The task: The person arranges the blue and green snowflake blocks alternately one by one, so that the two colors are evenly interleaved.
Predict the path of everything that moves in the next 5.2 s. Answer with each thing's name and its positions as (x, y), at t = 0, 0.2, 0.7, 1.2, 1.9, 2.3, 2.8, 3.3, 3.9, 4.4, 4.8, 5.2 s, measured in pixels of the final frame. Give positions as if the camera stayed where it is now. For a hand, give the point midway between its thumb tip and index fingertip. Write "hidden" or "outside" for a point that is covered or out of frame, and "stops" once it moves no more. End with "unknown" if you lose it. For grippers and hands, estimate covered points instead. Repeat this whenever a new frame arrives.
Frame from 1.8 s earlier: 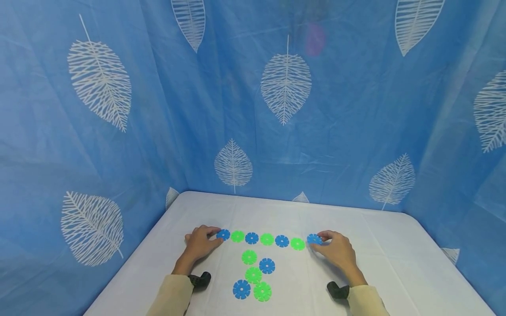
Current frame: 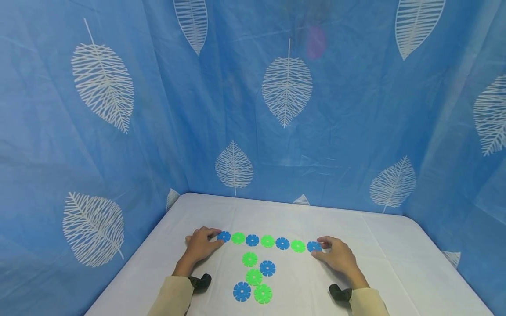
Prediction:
right hand: (318, 248) (319, 246) (314, 236) (290, 241) (269, 279) (268, 289) (267, 294) stops

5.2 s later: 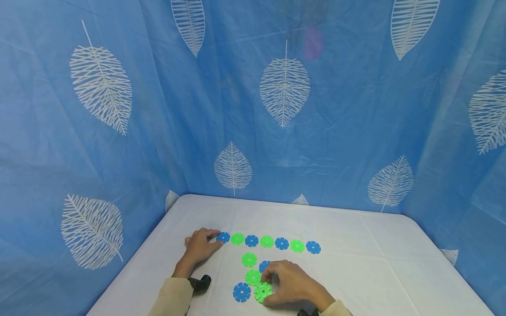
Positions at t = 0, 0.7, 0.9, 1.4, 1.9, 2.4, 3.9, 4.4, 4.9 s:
green snowflake block: (263, 292) (272, 270) (276, 264) (296, 245) (319, 232) (329, 232) (332, 246) (330, 248) (330, 250)
right hand: (264, 295) (273, 274) (277, 268) (298, 248) (322, 235) (331, 234) (334, 247) (333, 250) (332, 251)

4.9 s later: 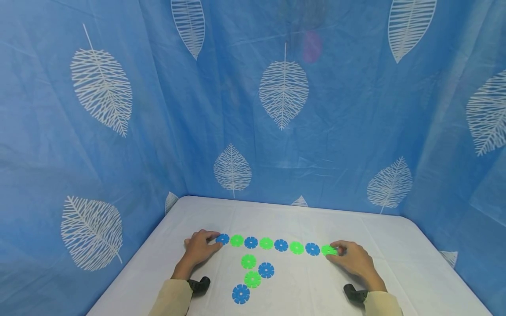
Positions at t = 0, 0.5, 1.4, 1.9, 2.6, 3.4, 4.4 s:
right hand: (331, 252) (331, 252) (331, 237) (324, 227) (293, 238) (271, 262) (268, 273)

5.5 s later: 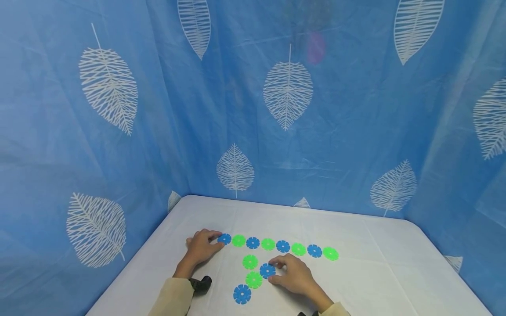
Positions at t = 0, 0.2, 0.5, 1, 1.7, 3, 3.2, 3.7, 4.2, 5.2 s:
blue snowflake block: (268, 271) (268, 271) (269, 272) (268, 273) (268, 273) (280, 253) (284, 246) (301, 233) (330, 235) (353, 246)
right hand: (269, 274) (270, 275) (271, 275) (272, 276) (272, 277) (284, 256) (290, 250) (307, 237) (336, 238) (360, 250)

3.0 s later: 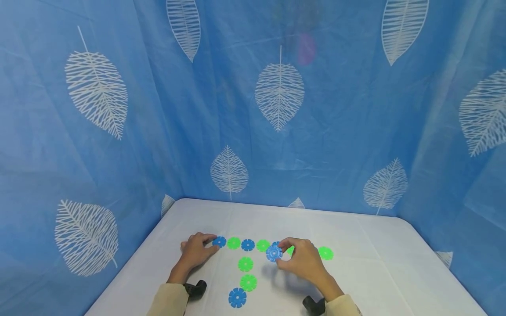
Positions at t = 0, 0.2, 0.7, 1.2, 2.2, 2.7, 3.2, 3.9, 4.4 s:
blue snowflake block: (274, 254) (279, 247) (295, 233) (323, 234) (347, 245) (343, 251) (343, 255) stops
right hand: (279, 256) (284, 251) (301, 237) (330, 237) (354, 249) (350, 254) (350, 258) stops

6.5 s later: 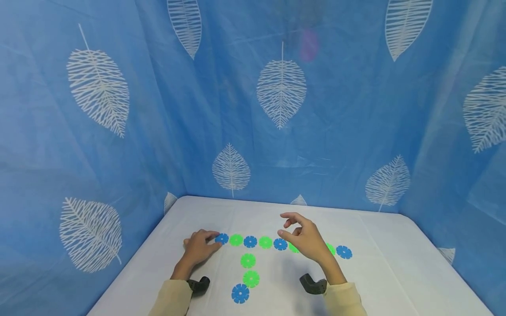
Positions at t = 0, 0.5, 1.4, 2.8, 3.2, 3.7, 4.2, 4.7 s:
right hand: (281, 226) (257, 247) (250, 276) stops

